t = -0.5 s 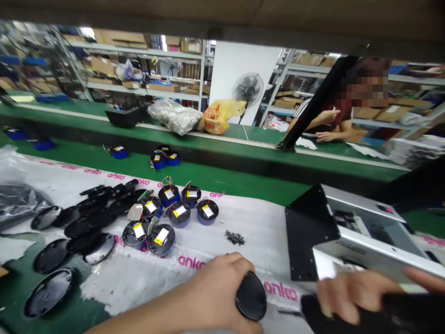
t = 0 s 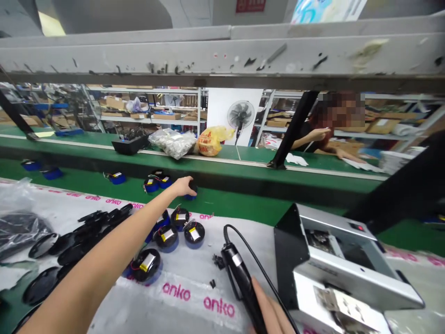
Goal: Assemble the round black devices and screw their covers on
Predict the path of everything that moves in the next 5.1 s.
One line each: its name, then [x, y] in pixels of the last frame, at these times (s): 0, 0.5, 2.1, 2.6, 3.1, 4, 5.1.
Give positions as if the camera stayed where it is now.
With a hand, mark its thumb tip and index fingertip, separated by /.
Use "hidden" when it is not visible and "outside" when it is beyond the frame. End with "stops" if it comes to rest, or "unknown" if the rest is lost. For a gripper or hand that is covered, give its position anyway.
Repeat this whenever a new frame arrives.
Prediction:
round black and blue device: [190, 190] [152, 184] stops
round black and blue device: [151, 185] [148, 184] [231, 327] [234, 332] [233, 317] stops
left hand: [197, 184]/[196, 179] [158, 181]/[152, 177] [221, 264]/[223, 264] [222, 264]/[218, 260] [224, 270]/[222, 267] [230, 282]/[229, 275] [242, 307]/[245, 301]

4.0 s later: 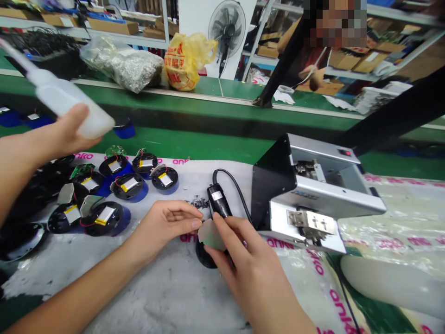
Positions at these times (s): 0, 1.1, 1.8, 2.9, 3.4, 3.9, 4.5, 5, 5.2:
round black cover: hidden hidden hidden hidden outside [163, 275] [242, 263] [242, 265] [240, 267]
left hand: [203, 223]/[203, 216] [216, 238]/[219, 232] [207, 235]/[218, 225] [219, 248]/[219, 234] unknown
right hand: [213, 246]/[211, 216] [217, 262]/[217, 233] [216, 256]/[207, 245] [200, 246]/[193, 235] outside [178, 283]/[170, 295] [234, 274]/[227, 259] [235, 286]/[240, 251] [235, 284]/[236, 259]

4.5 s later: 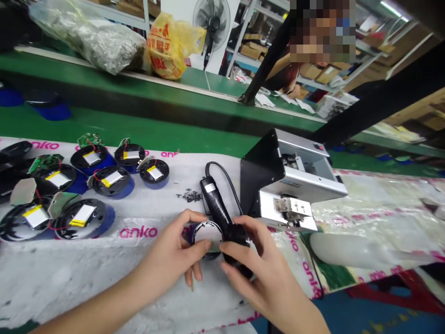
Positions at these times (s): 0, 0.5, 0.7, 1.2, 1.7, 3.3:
black electric screwdriver: [217, 208] [217, 208] [217, 208] [217, 208] [217, 208] outside
round black and blue device: [207, 238] [207, 240] [207, 241] [205, 242] [196, 239] [208, 241]
round black cover: [238, 249] [238, 250] [237, 252] [231, 253] [208, 242] [212, 241]
left hand: [216, 240]/[207, 226] [215, 242]/[202, 228] [215, 241]/[201, 228] [213, 239]/[203, 228] [197, 232]/[206, 224] [224, 241]/[212, 222]
right hand: [231, 260]/[225, 247] [231, 271]/[238, 238] [231, 269]/[234, 245] [222, 264]/[216, 236] [208, 257]/[202, 223] unknown

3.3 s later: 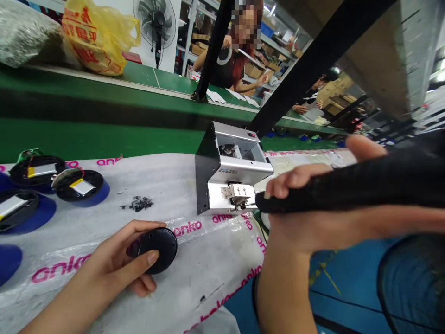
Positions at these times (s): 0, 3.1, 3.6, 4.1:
black electric screwdriver: [355, 186] [166, 220] [282, 174] [327, 163]
round black and blue device: [153, 250] [154, 256] [159, 259] [169, 251]
round black cover: [158, 250] [161, 253] [167, 257] [172, 251]
left hand: [168, 245]/[163, 227] [173, 276]/[180, 235] [175, 271]/[180, 238] [170, 273]/[174, 215]

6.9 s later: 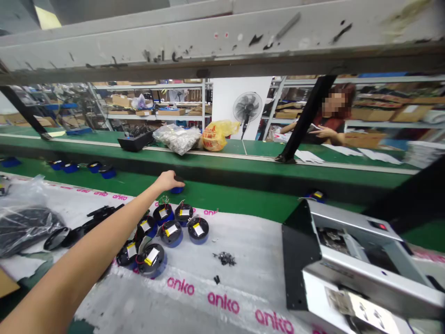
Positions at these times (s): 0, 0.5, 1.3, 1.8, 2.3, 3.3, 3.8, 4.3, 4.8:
black electric screwdriver: hidden [260, 283] [260, 283] [257, 271] stops
round black cover: [177, 184] [169, 190] stops
round black and blue device: [198, 229] [198, 229] [215, 327] [213, 329] [216, 312] [211, 306] stops
left hand: [186, 178]/[184, 175] [176, 210]/[180, 202] outside/[224, 278] [206, 303]/[209, 274] [208, 314]/[223, 315] [210, 285]/[209, 280] [211, 284]/[212, 279] [210, 282]/[213, 276] [213, 287]/[214, 274]

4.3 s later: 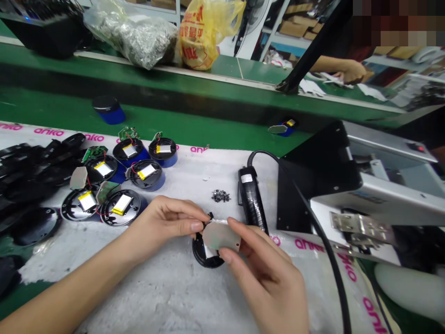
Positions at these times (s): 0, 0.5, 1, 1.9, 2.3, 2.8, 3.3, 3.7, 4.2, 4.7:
round black and blue device: [210, 246] [209, 248] [206, 247] [219, 243] [213, 240] [214, 241] [221, 242] [215, 242] [221, 227] [213, 265]
round black cover: hidden hidden hidden hidden hidden hidden hidden hidden outside [170, 298]
left hand: [205, 226]/[210, 220] [209, 232]/[211, 218] [207, 284]/[228, 219] [227, 234]/[227, 223] [226, 238]/[227, 228] [218, 230]/[225, 222] [221, 229]/[227, 220] [225, 236]/[228, 227] [226, 247]/[228, 221] [216, 254]/[218, 237]
right hand: [226, 248]/[225, 221] [227, 257]/[223, 228] [224, 251]/[214, 225] [227, 268]/[234, 242] [226, 258]/[222, 231] [224, 255]/[213, 240] [226, 248]/[226, 230] [225, 249]/[227, 231] outside/[1, 277] [172, 320]/outside

